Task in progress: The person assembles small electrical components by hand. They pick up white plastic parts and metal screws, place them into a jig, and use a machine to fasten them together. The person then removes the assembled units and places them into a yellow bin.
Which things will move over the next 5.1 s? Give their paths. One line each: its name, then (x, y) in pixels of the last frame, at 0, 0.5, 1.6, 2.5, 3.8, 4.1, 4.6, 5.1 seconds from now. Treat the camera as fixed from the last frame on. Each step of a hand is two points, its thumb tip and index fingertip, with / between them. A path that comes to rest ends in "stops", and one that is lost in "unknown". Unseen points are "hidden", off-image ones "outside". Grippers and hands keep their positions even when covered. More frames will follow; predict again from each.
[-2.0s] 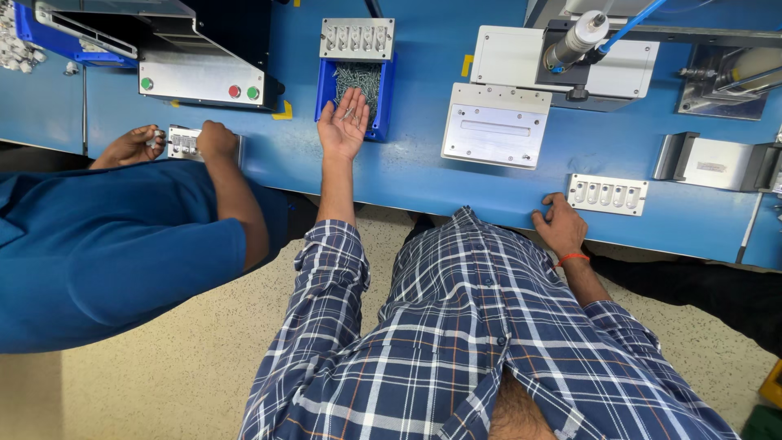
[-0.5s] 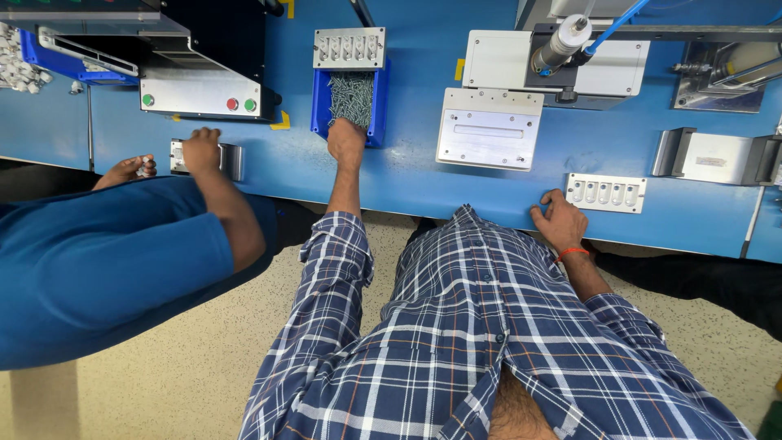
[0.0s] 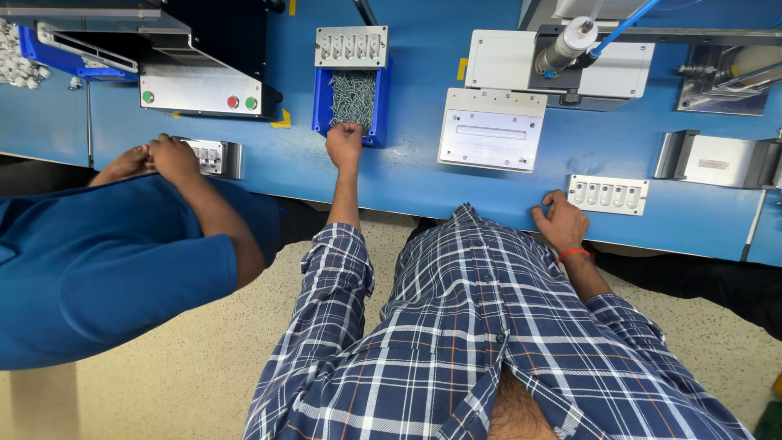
five-slot metal jig plate: (607, 194) (607, 194) (607, 194) (694, 205) stops
handful of metal screws: (346, 130) (348, 130) (385, 184) hidden hidden hidden hidden hidden
left hand: (359, 128)/(356, 128) (357, 122)/(357, 127) (382, 171)/(387, 174) (413, 257)/(413, 265) (467, 249)/(468, 261) (454, 249)/(455, 260) (439, 251)/(442, 262) (441, 241)/(441, 253)
right hand: (536, 210)/(547, 205) (536, 208)/(547, 204) (548, 208)/(559, 203) (667, 207)/(710, 199) (604, 201)/(624, 183) (601, 200)/(620, 181) (594, 202)/(618, 183) (600, 200)/(620, 182)

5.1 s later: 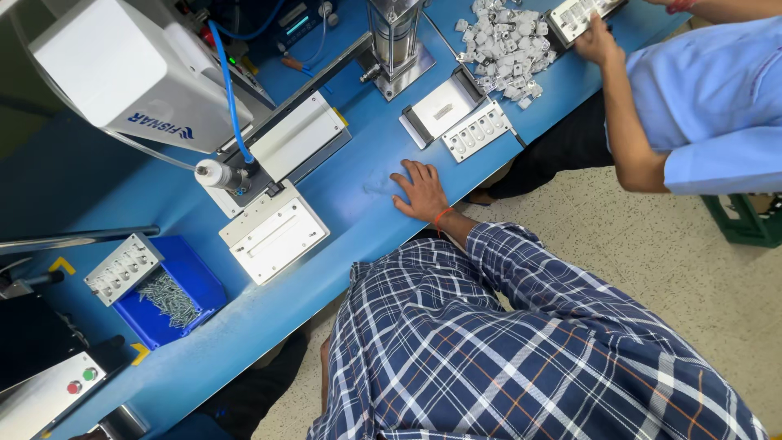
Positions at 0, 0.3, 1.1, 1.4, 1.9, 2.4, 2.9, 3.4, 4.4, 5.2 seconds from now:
five-slot metal jig plate with white parts: (583, 12) (583, 12) (430, 114) (354, 200) (250, 256) (267, 253) stops
five-slot metal jig plate: outside outside outside outside outside outside outside (251, 304) (438, 155) (411, 186)
handful of metal screws: hidden hidden hidden hidden (303, 356) (300, 353) (298, 351) (296, 348) (297, 331) (297, 293)
left hand: (334, 317)/(344, 325) (333, 325)/(342, 331) (325, 349)/(334, 347) (313, 339)/(319, 342) (294, 340)/(301, 335) (287, 340)/(295, 335) (291, 348)/(296, 338) (286, 340)/(290, 326) (285, 313)/(292, 313) (285, 284)/(304, 289)
right hand: (396, 197)/(396, 176) (398, 196)/(398, 175) (436, 135)/(406, 102) (370, 224)/(330, 185) (276, 272)/(232, 238) (315, 161)/(315, 127) (286, 96)/(281, 73) (302, 295)/(282, 280) (479, 155)/(482, 136) (290, 297)/(283, 289)

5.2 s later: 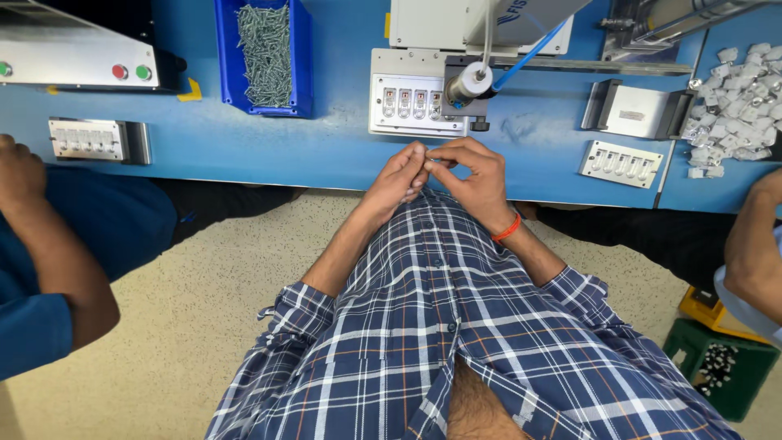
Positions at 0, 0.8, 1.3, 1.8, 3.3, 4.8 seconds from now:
handful of metal screws: (422, 164) (406, 158) (414, 151) (409, 151) (391, 156) (411, 162)
left hand: (420, 146)/(429, 166) (408, 154)/(422, 133) (416, 161)/(431, 127) (417, 157)/(423, 128) (405, 152)/(406, 142) (418, 162)/(428, 151)
right hand: (429, 163)/(431, 150) (512, 129)/(515, 118) (535, 109)/(541, 101) (515, 106)/(519, 98) (510, 113)/(515, 110) (496, 116)/(500, 108)

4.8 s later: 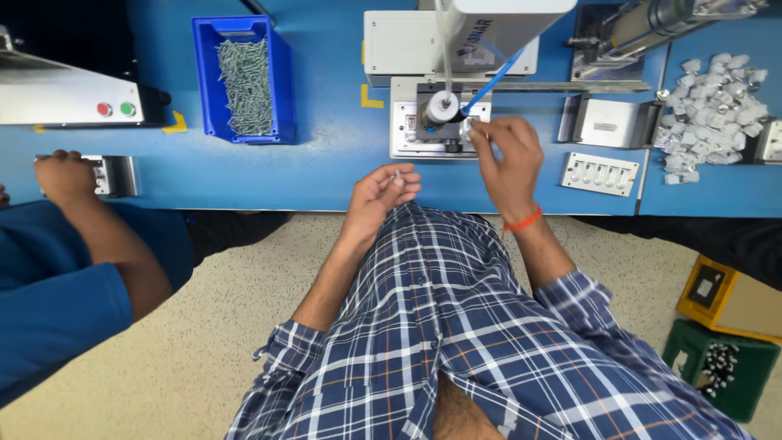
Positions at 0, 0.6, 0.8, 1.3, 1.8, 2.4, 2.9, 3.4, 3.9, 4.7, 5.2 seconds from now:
five-slot metal jig plate with white parts: (440, 127) (440, 127) (440, 127) (440, 127) (440, 127) (440, 127) (440, 127) (440, 127) (440, 127) (440, 127) (338, 138)
handful of metal screws: (395, 178) (407, 184) (408, 183) (389, 173) (386, 180) (408, 175) (398, 166) (353, 165) (383, 151) hidden hidden
left hand: (401, 178)/(411, 166) (415, 182)/(419, 178) (415, 182)/(418, 179) (399, 171)/(403, 167) (391, 176)/(396, 169) (411, 176)/(417, 158) (398, 163)/(406, 146) (352, 163)/(358, 147) (374, 148)/(381, 139) (337, 171)/(343, 159) (327, 196)/(336, 187)
right hand: (473, 132)/(476, 124) (421, 189)/(420, 179) (424, 190)/(422, 180) (487, 129)/(491, 124) (470, 118)/(473, 117) (441, 164)/(442, 150) (410, 170)/(410, 158) (398, 120)/(398, 113) (382, 162)/(380, 149) (379, 120)/(379, 114) (397, 152)/(387, 98)

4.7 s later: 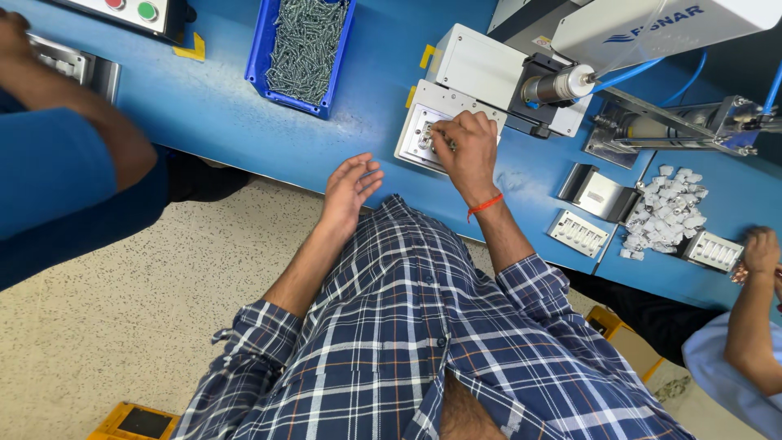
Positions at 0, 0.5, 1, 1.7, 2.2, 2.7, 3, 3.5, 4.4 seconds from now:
five-slot metal jig plate with white parts: (447, 141) (439, 139) (287, 36) outside stops
five-slot metal jig plate: (55, 61) (55, 61) (55, 61) (55, 61) (55, 61) (55, 61) (55, 61) (327, 133) (500, 211)
handful of metal screws: hidden hidden hidden hidden (285, 55) (286, 72) (318, 189) (312, 223) (250, 83)
left hand: (362, 164)/(370, 154) (337, 184)/(348, 177) (289, 196)/(296, 186) (307, 75)/(293, 49) (284, 42)/(290, 42) (277, 48)/(283, 44) (309, 166)/(321, 167) (312, 196)/(323, 198) (265, 75)/(263, 80)
right hand: (430, 133)/(433, 127) (434, 169)/(445, 116) (286, 69)/(286, 16) (312, 114)/(308, 88) (420, 187)/(422, 178) (418, 192)/(417, 181) (394, 199)/(399, 183) (335, 157)/(341, 128) (458, 210)/(467, 203)

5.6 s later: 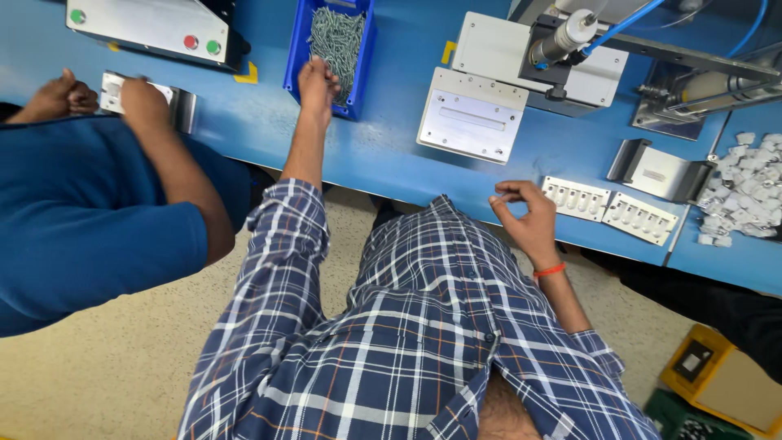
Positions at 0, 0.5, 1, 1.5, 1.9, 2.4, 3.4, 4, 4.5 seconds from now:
five-slot metal jig plate: (574, 198) (574, 198) (574, 198) (574, 198) (574, 198) (574, 198) (574, 198) (617, 219) (604, 210)
handful of metal screws: (324, 73) (333, 73) (342, 99) hidden hidden hidden hidden hidden hidden
left hand: (317, 51)/(327, 62) (325, 59)/(329, 55) (337, 74)/(343, 72) (368, 136)/(375, 150) (422, 169)/(421, 187) (409, 192)/(412, 215) (409, 164)/(411, 188) (412, 158)/(414, 181) (407, 155)/(403, 179)
right hand: (494, 198)/(501, 186) (486, 222)/(499, 199) (508, 228)/(526, 203) (510, 220)/(525, 201) (515, 216)/(530, 199) (523, 211)/(525, 201) (550, 206)/(561, 194) (571, 213)/(577, 204) (574, 206)/(579, 192)

